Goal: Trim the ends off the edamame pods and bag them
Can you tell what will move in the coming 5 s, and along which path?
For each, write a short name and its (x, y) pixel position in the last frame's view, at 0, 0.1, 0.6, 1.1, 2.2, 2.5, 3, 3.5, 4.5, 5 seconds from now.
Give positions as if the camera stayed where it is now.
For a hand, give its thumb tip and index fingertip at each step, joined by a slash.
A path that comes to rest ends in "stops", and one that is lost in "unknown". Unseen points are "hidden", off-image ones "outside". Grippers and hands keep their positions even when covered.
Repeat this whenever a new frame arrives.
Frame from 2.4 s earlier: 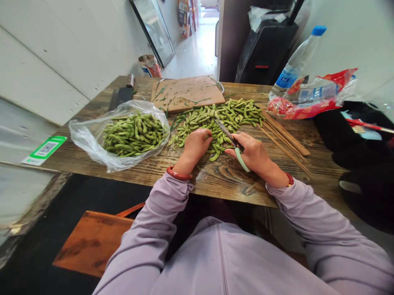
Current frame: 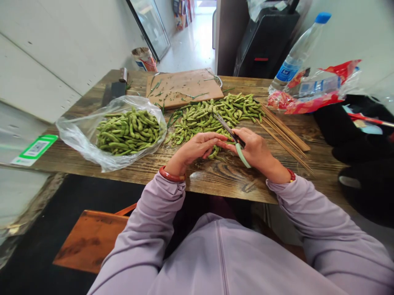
scissors with pale green handles: (235, 137) (234, 137) (235, 136) (235, 136) (229, 142) (229, 142) (228, 144) (229, 143) (230, 138) (229, 141)
left hand: (221, 141)/(228, 141) (219, 139)/(225, 138) (221, 146)/(221, 148) (213, 143)/(214, 143) (219, 136)/(215, 135) (220, 137)/(217, 138) (220, 139)/(216, 139) (222, 139)/(218, 143) (213, 131)/(209, 131) (220, 135)/(215, 134)
right hand: (226, 146)/(227, 134) (226, 145)/(227, 134) (227, 144)/(228, 133) (227, 145)/(227, 133) (223, 154)/(223, 138) (222, 154)/(223, 140) (222, 155)/(223, 142) (222, 156)/(222, 140) (223, 151)/(225, 135) (221, 154)/(221, 137)

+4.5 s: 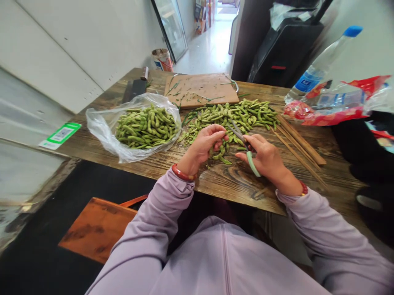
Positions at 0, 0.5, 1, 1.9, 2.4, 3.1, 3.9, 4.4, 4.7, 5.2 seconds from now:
left hand: (230, 134)/(225, 134) (237, 138)/(231, 137) (231, 135)/(229, 134) (215, 150)/(215, 149) (216, 146)/(214, 147) (222, 137)/(218, 138) (224, 137)/(218, 136) (222, 135)/(224, 132) (226, 140)/(222, 137) (231, 144)/(227, 142)

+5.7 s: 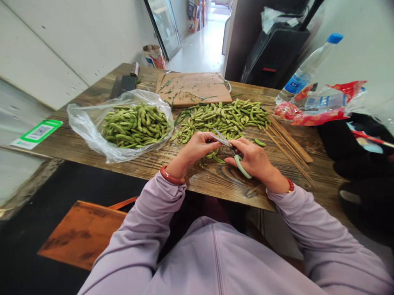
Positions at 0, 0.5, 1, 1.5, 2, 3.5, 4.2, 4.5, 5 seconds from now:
scissors with pale green handles: (233, 148) (232, 149) (237, 144) (234, 147) (233, 144) (244, 140) (242, 140) (249, 138) (263, 132)
left hand: (226, 146)/(226, 145) (226, 146)/(226, 146) (221, 136)/(215, 137) (221, 137)/(216, 137) (214, 126)/(208, 133) (188, 136)/(189, 137) (221, 158)/(222, 158) (210, 152)/(213, 150) (226, 135)/(221, 132)
right hand: (226, 159)/(226, 145) (226, 158)/(227, 146) (228, 155)/(230, 140) (225, 157)/(229, 141) (227, 155)/(230, 142) (234, 148)/(236, 137) (233, 150)/(235, 138) (238, 145)/(240, 132) (249, 133)/(252, 124)

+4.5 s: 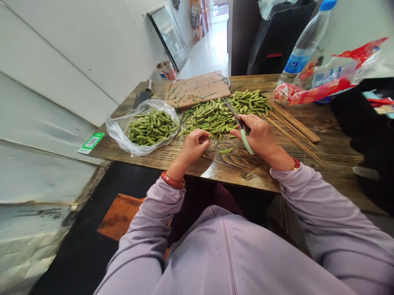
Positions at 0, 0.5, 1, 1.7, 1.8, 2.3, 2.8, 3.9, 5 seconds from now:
scissors with pale green handles: (240, 124) (254, 117) (240, 125) (234, 129) (235, 130) (239, 125) (236, 127) (236, 128) (241, 124)
green edamame pod: hidden (212, 118) (220, 116) (223, 120) (224, 121) (218, 114) (216, 113) (218, 115) (211, 119)
left hand: (209, 142)/(211, 140) (217, 124)/(215, 123) (223, 119)/(224, 120) (228, 122)/(229, 125) (228, 122)/(228, 125) (221, 116)/(220, 117) (219, 114)/(217, 115) (216, 111)/(213, 114) (217, 122)/(214, 122)
right hand: (230, 132)/(233, 120) (240, 120)/(243, 111) (231, 135)/(233, 120) (227, 140)/(228, 125) (227, 139)/(228, 125) (230, 134)/(232, 119) (226, 137)/(229, 122) (230, 134)/(233, 125) (234, 131)/(236, 121)

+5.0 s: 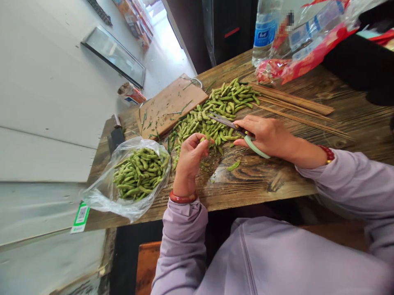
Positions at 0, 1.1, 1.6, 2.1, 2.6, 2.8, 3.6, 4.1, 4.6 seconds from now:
scissors with pale green handles: (239, 130) (236, 143) (236, 140) (236, 140) (236, 141) (236, 142) (239, 132) stops
left hand: (211, 141)/(208, 141) (224, 145)/(225, 144) (210, 136)/(205, 137) (222, 139)/(221, 141) (225, 140)/(225, 141) (226, 140)/(225, 141) (202, 134)/(204, 142) (217, 143)/(216, 145) (221, 145)/(220, 142)
right hand: (235, 142)/(232, 128) (234, 152)/(231, 141) (234, 150)/(230, 137) (234, 150)/(230, 138) (234, 154)/(229, 139) (233, 155)/(229, 140) (234, 144)/(232, 130) stops

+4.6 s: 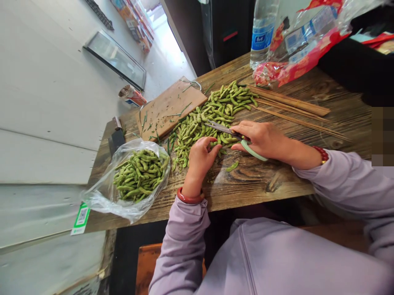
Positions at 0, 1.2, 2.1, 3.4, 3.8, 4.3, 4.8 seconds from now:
green edamame pod: (214, 144) (215, 136) (199, 136) hidden hidden hidden hidden
left hand: (220, 146)/(219, 144) (217, 140)/(215, 140) (207, 137)/(203, 139) (192, 133)/(191, 140) (214, 153)/(209, 155) (202, 141)/(199, 143) (210, 140)/(206, 138)

